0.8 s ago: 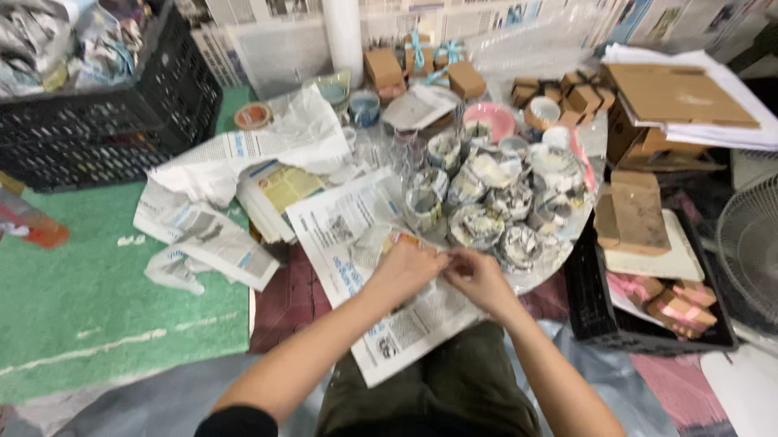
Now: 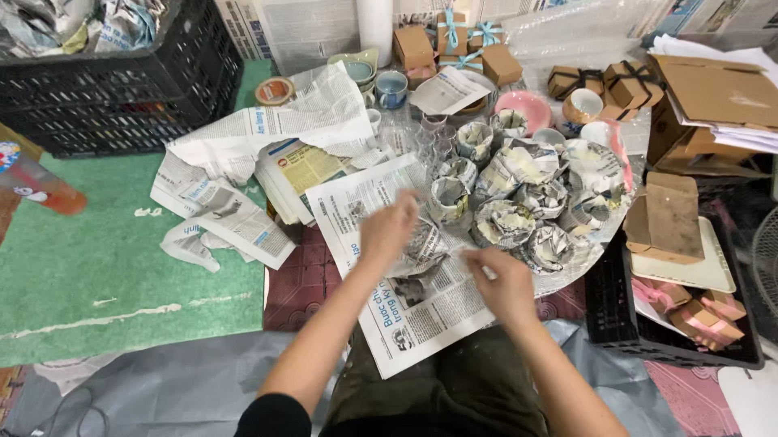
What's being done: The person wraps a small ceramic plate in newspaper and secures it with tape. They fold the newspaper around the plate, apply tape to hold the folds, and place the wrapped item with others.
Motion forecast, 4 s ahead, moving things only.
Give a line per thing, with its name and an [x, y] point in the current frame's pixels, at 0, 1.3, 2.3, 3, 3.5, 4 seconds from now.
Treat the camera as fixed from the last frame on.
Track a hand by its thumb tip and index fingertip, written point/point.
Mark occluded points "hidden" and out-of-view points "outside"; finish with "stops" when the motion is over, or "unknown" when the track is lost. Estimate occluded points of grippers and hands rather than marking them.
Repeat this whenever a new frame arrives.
roll of beige masking tape: [405, 206] [367, 190] stops
strip of masking tape: [474, 262] [446, 249] [440, 292] [422, 273] [418, 244] [415, 244]
left hand: [414, 210]/[415, 202] [423, 253]/[434, 253] [427, 303]/[426, 297] [406, 283]/[401, 275] [404, 250]/[396, 247] [402, 247]/[396, 247]
right hand: [467, 264]/[465, 255] [448, 270]/[454, 234] [465, 288]/[459, 282] [443, 270]/[441, 267] [437, 237]/[438, 231] [430, 235]/[434, 235]

